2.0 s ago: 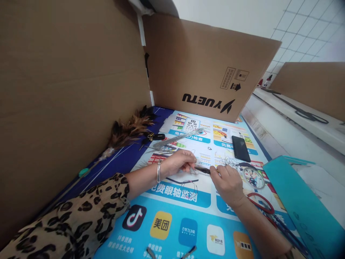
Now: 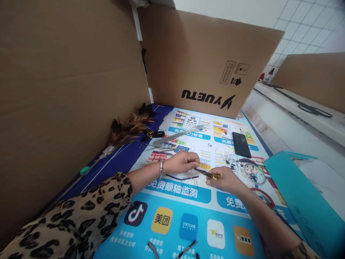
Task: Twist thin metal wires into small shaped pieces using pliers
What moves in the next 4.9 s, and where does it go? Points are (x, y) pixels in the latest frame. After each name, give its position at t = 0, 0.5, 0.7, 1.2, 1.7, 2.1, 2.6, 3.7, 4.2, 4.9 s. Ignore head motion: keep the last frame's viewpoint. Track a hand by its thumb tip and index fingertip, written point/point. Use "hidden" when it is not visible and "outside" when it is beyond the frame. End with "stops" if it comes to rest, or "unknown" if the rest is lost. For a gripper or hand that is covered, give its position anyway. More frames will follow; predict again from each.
yellow-handled needle-nose pliers: (210, 175) (209, 170) (211, 168) (207, 168) (207, 169) (207, 169) (207, 169) (208, 172) (208, 174) (209, 168)
short thin metal wire: (196, 168) (196, 163) (196, 157) (193, 163) (193, 164) (193, 164) (193, 164) (196, 167) (197, 169) (196, 157)
left hand: (198, 165)/(198, 167) (198, 159)/(197, 161) (197, 155)/(196, 157) (197, 156)/(195, 159) (198, 158)/(196, 160) (198, 158)/(196, 161) (198, 157)/(196, 160) (199, 164)/(200, 166) (199, 167)/(201, 169) (197, 155)/(197, 157)
right hand: (208, 182)/(209, 182) (209, 175)/(211, 174) (210, 171)/(210, 166) (213, 170)/(211, 165) unknown

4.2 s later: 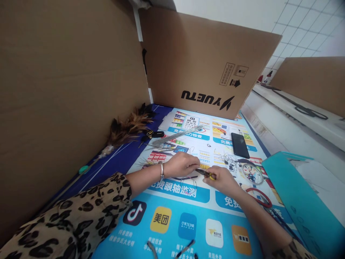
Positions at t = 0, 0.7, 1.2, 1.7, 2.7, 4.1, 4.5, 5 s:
yellow-handled needle-nose pliers: (207, 174) (208, 168) (208, 169) (207, 169) (208, 168) stops
short thin metal wire: (196, 169) (195, 157) (190, 152) (187, 148) hidden hidden hidden hidden
left hand: (198, 167)/(200, 169) (196, 155)/(196, 157) (192, 149)/(192, 151) (186, 146)/(186, 148) (187, 156)/(184, 157) (190, 154)/(191, 155) (195, 153)/(197, 151) (196, 155)/(198, 153)
right hand: (206, 179)/(207, 178) (206, 172)/(209, 171) (205, 172)/(208, 170) (205, 173)/(207, 169) stops

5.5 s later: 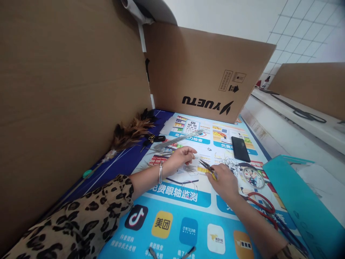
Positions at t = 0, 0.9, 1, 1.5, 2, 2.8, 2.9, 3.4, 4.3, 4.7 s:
short thin metal wire: (196, 155) (197, 164) (197, 165) (196, 166) (196, 165) (195, 167) (195, 167) (195, 166) (196, 168) (196, 169)
left hand: (195, 157)/(196, 153) (196, 164)/(201, 161) (196, 166)/(201, 163) (195, 164)/(201, 163) (197, 161)/(197, 163) (197, 160)/(196, 161) (197, 160)/(196, 161) (197, 159)/(196, 160) (197, 166)/(199, 167) (198, 167)/(199, 168)
right hand: (210, 172)/(212, 168) (215, 171)/(213, 166) (215, 172)/(213, 167) (214, 173)/(212, 167) (214, 171)/(213, 167) (214, 172)/(211, 168) (214, 172)/(211, 168) (214, 172)/(212, 170) (209, 177)/(210, 175) (209, 177)/(209, 174)

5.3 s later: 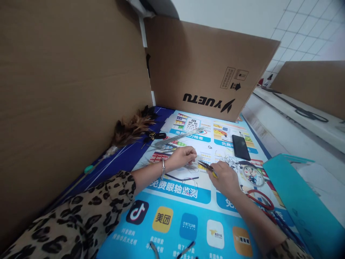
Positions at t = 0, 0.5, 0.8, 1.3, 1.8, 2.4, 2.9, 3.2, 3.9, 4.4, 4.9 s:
short thin metal wire: (196, 158) (196, 162) (195, 165) (197, 162) (194, 165) (194, 166) stops
left hand: (196, 156)/(196, 158) (197, 156)/(197, 159) (199, 161)/(199, 164) (199, 159)/(199, 161) (198, 157)/(198, 158) (197, 157)/(197, 157) (198, 158)/(198, 159) stops
right hand: (211, 171)/(212, 168) (208, 175)/(207, 170) (206, 177)/(206, 173) (211, 172)/(210, 167) stops

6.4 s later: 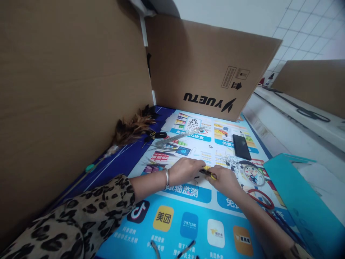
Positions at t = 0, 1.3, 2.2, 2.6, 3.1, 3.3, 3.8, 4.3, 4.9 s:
short thin metal wire: (200, 170) (190, 150) hidden hidden hidden hidden hidden hidden hidden
left hand: (200, 172)/(205, 169) (189, 149)/(190, 150) (193, 165)/(192, 164) (194, 160)/(194, 162) (196, 156)/(198, 158) (196, 156)/(196, 158) (196, 158)/(197, 159) stops
right hand: (208, 176)/(210, 175) (206, 174)/(208, 169) (208, 173)/(209, 167) stops

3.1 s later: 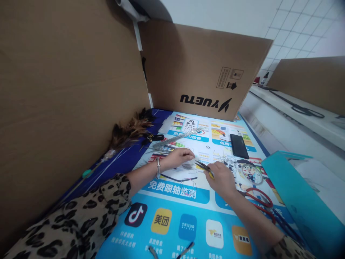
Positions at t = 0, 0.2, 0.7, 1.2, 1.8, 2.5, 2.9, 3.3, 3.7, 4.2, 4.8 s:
short thin metal wire: (195, 159) (194, 158) (194, 163) (193, 164) (193, 166) (193, 167) (193, 166) (193, 164) (194, 167) (195, 169) (194, 162)
left hand: (193, 157)/(195, 158) (193, 157)/(194, 159) (193, 159)/(194, 160) (195, 159)/(194, 159) (194, 161)/(194, 161) (194, 162)/(195, 160) (194, 160)/(194, 158) (197, 160)/(195, 158) (195, 164)/(197, 166) (196, 166)/(199, 167) (195, 158)/(192, 162)
right hand: (208, 171)/(208, 168) (208, 171)/(208, 168) (208, 171)/(208, 167) (209, 172)/(207, 166) (210, 172)/(208, 166) (210, 172)/(207, 167) (210, 171)/(208, 169) (209, 172)/(209, 171) (207, 175)/(207, 173) (207, 177)/(207, 175) (205, 174)/(206, 170)

